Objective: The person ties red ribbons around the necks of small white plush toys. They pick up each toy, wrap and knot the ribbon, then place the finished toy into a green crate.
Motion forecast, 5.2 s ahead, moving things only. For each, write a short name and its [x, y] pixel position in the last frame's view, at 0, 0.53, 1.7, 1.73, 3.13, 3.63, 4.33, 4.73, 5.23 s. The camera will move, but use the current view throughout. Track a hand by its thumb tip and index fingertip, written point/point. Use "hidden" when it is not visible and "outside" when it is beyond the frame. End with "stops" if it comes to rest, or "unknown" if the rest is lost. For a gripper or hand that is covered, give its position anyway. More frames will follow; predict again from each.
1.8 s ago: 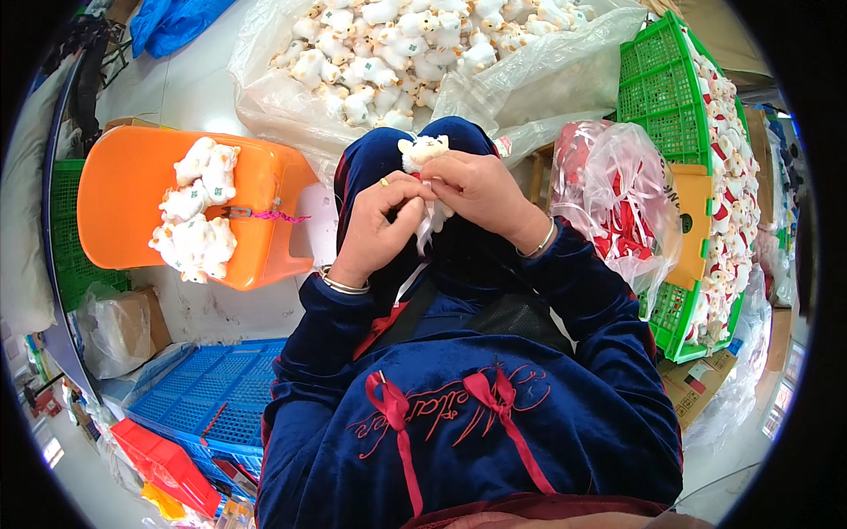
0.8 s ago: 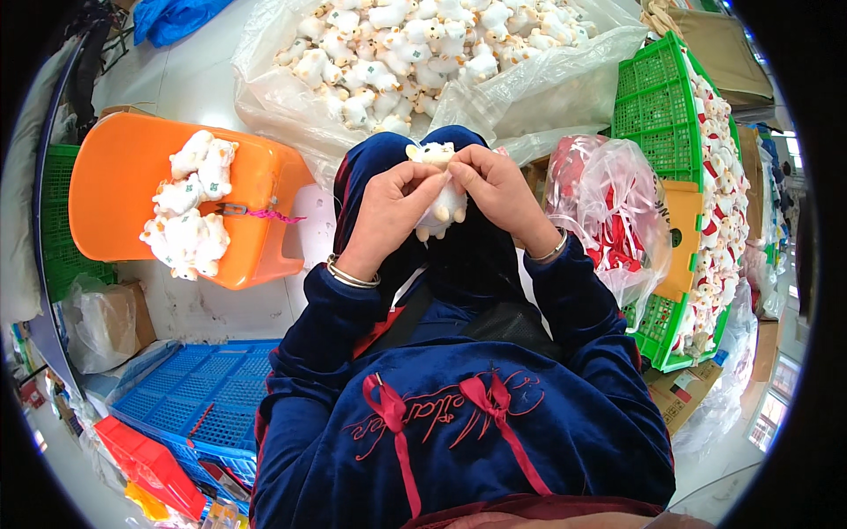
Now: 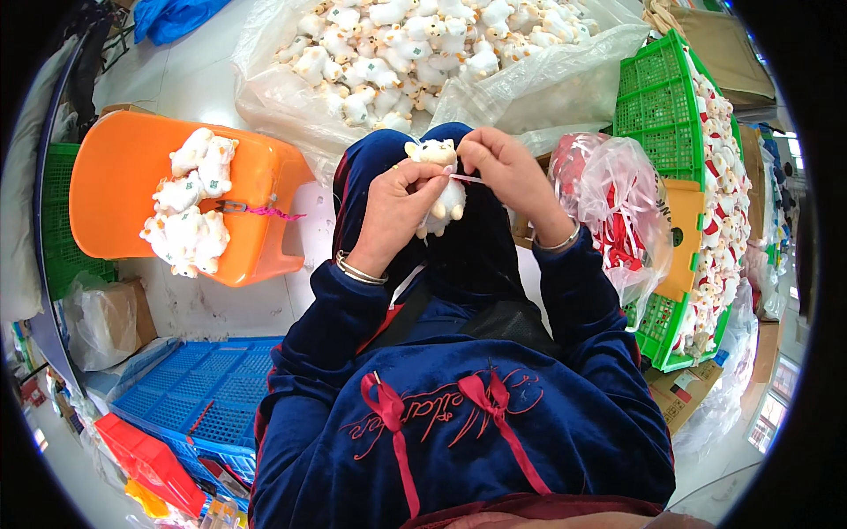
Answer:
right hand: [463, 146]/[459, 159] [457, 177]/[466, 185] [459, 186]/[460, 197] [458, 187]/[460, 198] [449, 175]/[449, 174] [443, 162]/[447, 162] [452, 184]/[451, 182] [447, 181]/[447, 172] [448, 181]/[445, 170]

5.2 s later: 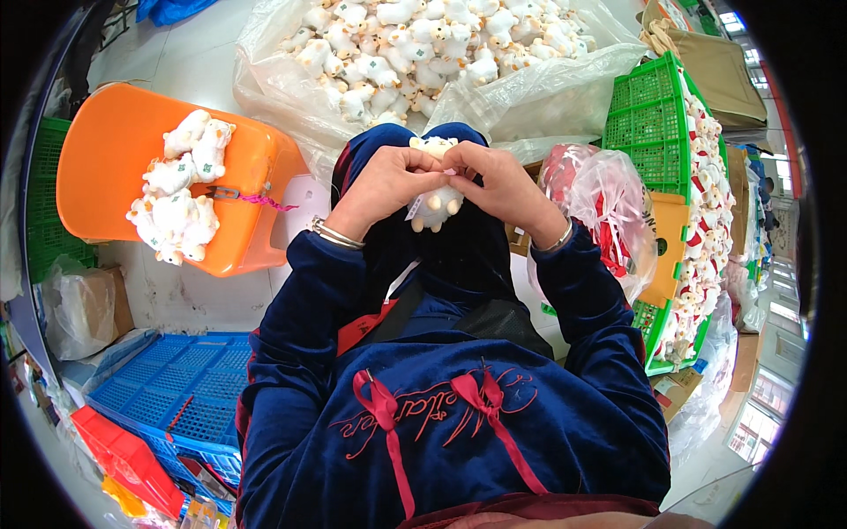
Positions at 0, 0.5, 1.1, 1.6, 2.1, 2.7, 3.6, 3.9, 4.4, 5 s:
left hand: [448, 177]/[443, 179] [443, 175]/[440, 176] [436, 177]/[438, 178] [436, 180]/[437, 183] [439, 185]/[433, 183] [438, 186]/[433, 185] [437, 178]/[432, 183] [431, 174]/[426, 182] [439, 183]/[432, 188] [432, 177]/[430, 184]
right hand: [450, 179]/[448, 168] [449, 176]/[447, 170] [451, 185]/[455, 179] [450, 188]/[454, 184] [477, 180]/[473, 164] [458, 184]/[456, 179] [462, 181]/[463, 183] [458, 180]/[455, 177] [456, 172]/[455, 182] [456, 180]/[455, 189]

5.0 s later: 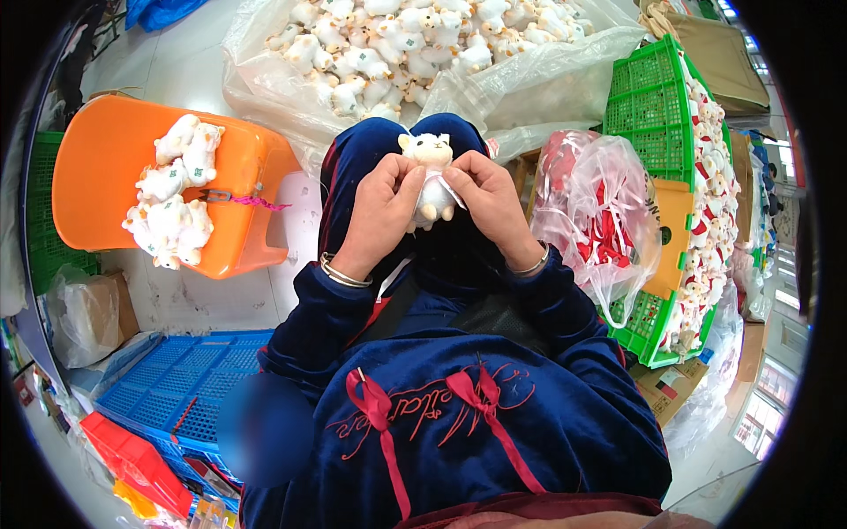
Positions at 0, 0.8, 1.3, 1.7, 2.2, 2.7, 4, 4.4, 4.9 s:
left hand: [421, 171]/[420, 178] [430, 200]/[414, 196] [418, 191]/[409, 187] [420, 195]/[417, 194] [420, 193]/[424, 189] [424, 192]/[425, 195] [422, 188]/[426, 184] [417, 180]/[420, 181] [424, 182]/[428, 184]

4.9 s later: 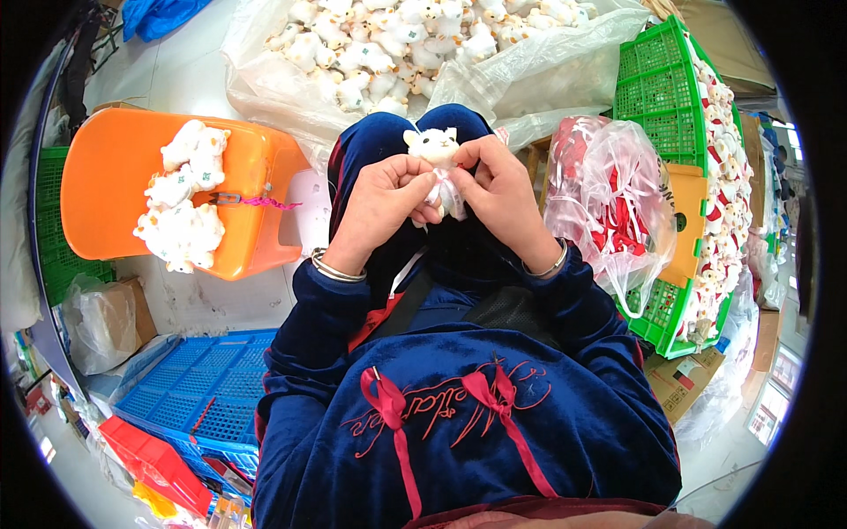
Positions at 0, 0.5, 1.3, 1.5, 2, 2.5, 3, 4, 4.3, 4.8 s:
right hand: [454, 175]/[459, 169] [447, 181]/[452, 177] [454, 174]/[451, 167] [466, 174]/[464, 169] [451, 194]/[459, 186] [458, 190]/[466, 190] [460, 168]/[459, 166] [456, 179]/[460, 183] stops

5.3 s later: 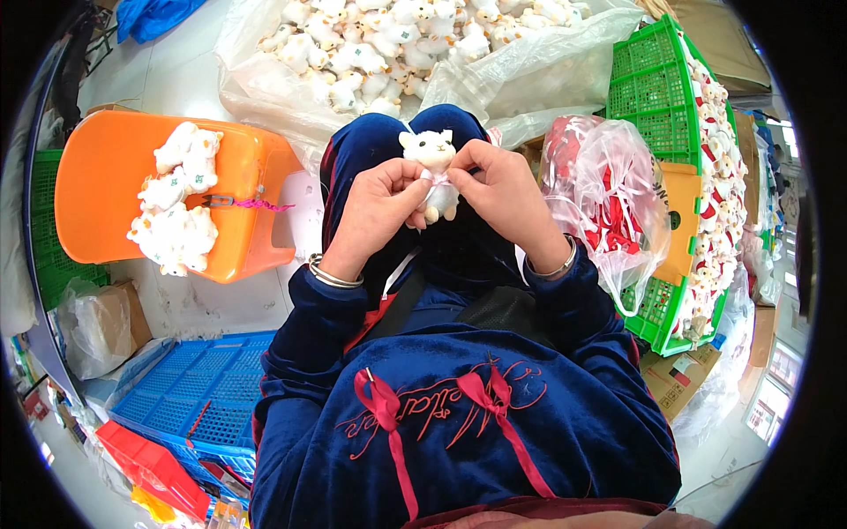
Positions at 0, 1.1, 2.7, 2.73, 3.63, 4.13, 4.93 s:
red neck ribbon with pale pink ties: [437, 177] [433, 180] [428, 185] [428, 185] [432, 180] [428, 181] [428, 194]
left hand: [430, 180]/[432, 181] [421, 172]/[432, 186] [420, 182]/[408, 183] [420, 183]/[409, 184] [424, 178]/[426, 183] [416, 172]/[420, 184] [415, 189]/[414, 200]
right hand: [451, 171]/[455, 173] [449, 171]/[449, 174] [439, 182]/[447, 183] [440, 182]/[447, 183] [441, 181]/[445, 189] stops

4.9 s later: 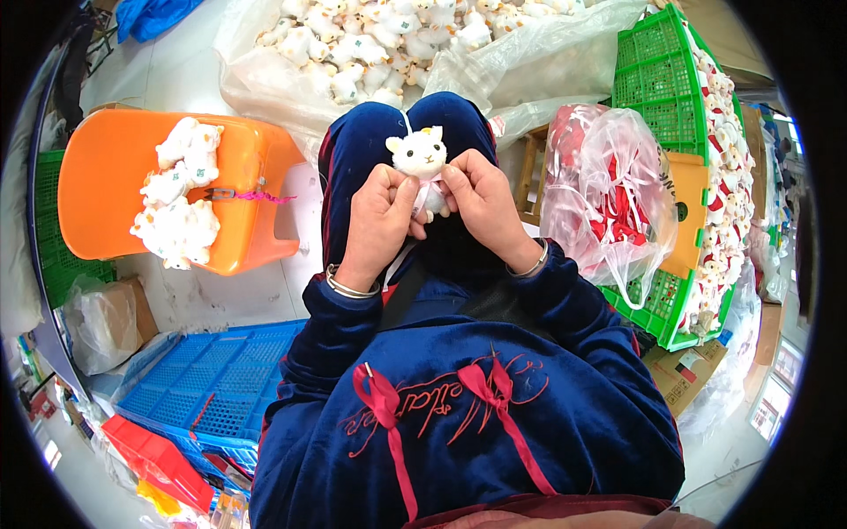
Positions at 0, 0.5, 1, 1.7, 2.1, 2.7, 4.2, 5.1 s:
small white plush toy: [422, 175] [422, 170] [422, 170] [423, 167] [425, 166] [493, 150] hidden hidden
red neck ribbon with pale pink ties: [427, 184] [425, 181] [425, 178] [425, 172] [428, 169] [495, 150] hidden hidden
left hand: [414, 179]/[414, 190] [424, 175]/[410, 164] [418, 181]/[416, 165] [427, 172]/[422, 166] [410, 172]/[419, 160] [406, 171]/[415, 135] [332, 167]/[344, 162] [333, 166]/[344, 160]
right hand: [445, 170]/[446, 180] [440, 166]/[436, 176] [442, 166]/[437, 177] [437, 194]/[446, 203] [454, 171]/[452, 189] [504, 161]/[514, 127] [630, 191]/[627, 188] [672, 183]/[675, 174]

